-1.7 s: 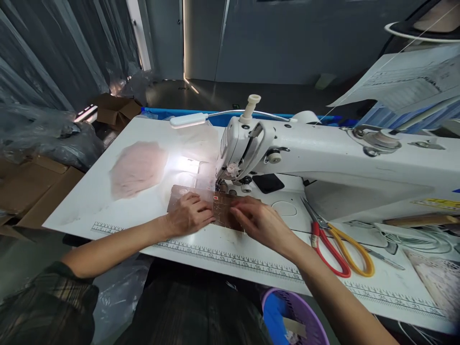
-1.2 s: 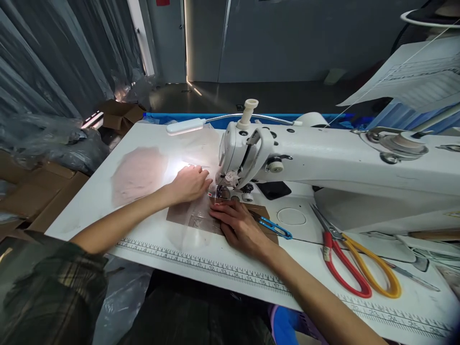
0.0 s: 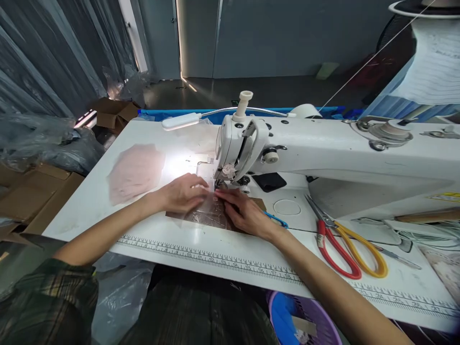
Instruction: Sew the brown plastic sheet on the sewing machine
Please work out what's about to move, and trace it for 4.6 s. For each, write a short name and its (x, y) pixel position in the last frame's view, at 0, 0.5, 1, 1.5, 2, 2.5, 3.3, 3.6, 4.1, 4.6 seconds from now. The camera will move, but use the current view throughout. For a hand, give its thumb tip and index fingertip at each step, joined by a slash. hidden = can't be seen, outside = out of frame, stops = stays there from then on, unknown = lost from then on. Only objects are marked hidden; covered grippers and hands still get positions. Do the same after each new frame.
left hand: (202, 199)/(208, 196) (202, 206)/(204, 210) (202, 209)/(200, 211) (205, 212)/(204, 213) (205, 211)/(202, 214) (205, 213)/(203, 215) (206, 213)/(204, 215) (206, 212)/(204, 215) (207, 214)/(205, 215) (205, 196)/(205, 198)
right hand: (227, 203)/(212, 194) (223, 202)/(211, 194) (221, 203)/(212, 193) (222, 203)/(210, 192) (223, 204)/(211, 192) (223, 204)/(211, 195) (232, 199)/(219, 190) (225, 205)/(212, 196) (224, 211)/(211, 205) (222, 211)/(210, 206)

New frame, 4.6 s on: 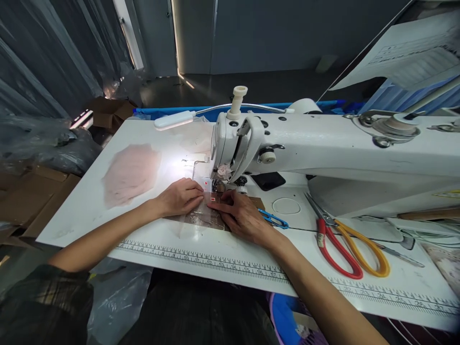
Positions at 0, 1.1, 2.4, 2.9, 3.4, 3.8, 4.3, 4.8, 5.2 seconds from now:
left hand: (202, 196)/(202, 198) (206, 198)/(207, 191) (208, 197)/(212, 190) (210, 197)/(210, 193) (208, 201)/(214, 197) (211, 198)/(211, 190) (206, 207)/(214, 203) (212, 197)/(210, 199) (210, 196)/(208, 198)
right hand: (220, 211)/(207, 206) (222, 211)/(208, 206) (223, 212)/(210, 203) (223, 210)/(211, 204) (224, 211)/(212, 202) (221, 208)/(214, 195) (234, 200)/(224, 194) (214, 204)/(212, 197) (225, 199)/(218, 196)

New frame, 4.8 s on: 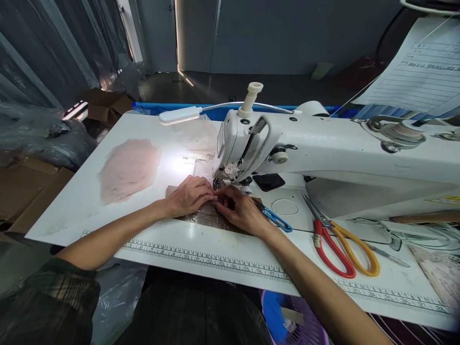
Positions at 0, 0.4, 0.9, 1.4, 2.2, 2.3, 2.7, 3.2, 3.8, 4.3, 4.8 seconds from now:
sheer pink mesh fabric piece: (206, 194) (208, 196) (208, 200) (208, 199) (207, 195) (207, 195) (207, 190) (206, 185) (203, 174) (203, 172) (206, 157)
left hand: (214, 196)/(212, 197) (212, 195)/(210, 197) (212, 206)/(211, 208) (211, 206)/(208, 208) (206, 215)/(209, 212) (206, 215)/(209, 211) (206, 214)/(210, 205) (207, 210)/(211, 196) (208, 202)/(212, 189) (206, 199)/(212, 185) (209, 170)/(212, 172)
right hand: (216, 203)/(214, 196) (227, 199)/(219, 195) (225, 217)/(210, 217) (225, 207)/(212, 197) (225, 209)/(212, 201) (225, 209)/(212, 200) (224, 204)/(213, 194) (225, 205)/(214, 196) (230, 196)/(221, 197) (235, 192)/(237, 195) (233, 198)/(231, 193)

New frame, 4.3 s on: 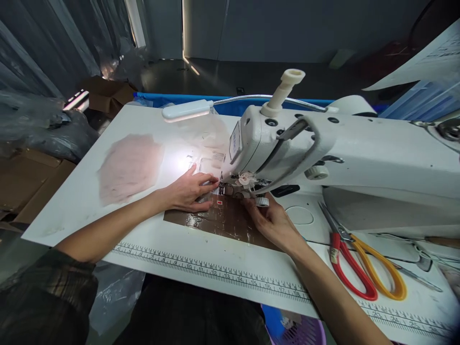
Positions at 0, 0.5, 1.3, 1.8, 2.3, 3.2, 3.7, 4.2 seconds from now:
sheer pink mesh fabric piece: (208, 173) (212, 157) (211, 145) (199, 152) (195, 149) (197, 139) stops
sheer pink mesh fabric piece: hidden hidden hidden hidden hidden (131, 166) (207, 214) (199, 212)
left hand: (211, 203)/(218, 188) (216, 171)/(218, 173) (219, 146)/(219, 142) (206, 167)/(206, 160) (195, 161)/(188, 162) (140, 166)/(142, 171) (194, 225)/(193, 222) (189, 189)/(185, 192)
right hand: (244, 199)/(245, 200) (241, 204)/(239, 197) (237, 208)/(231, 194) (236, 207)/(231, 194) (236, 207)/(231, 197) (234, 208)/(229, 195) (232, 214)/(223, 205) (226, 239)/(213, 243)

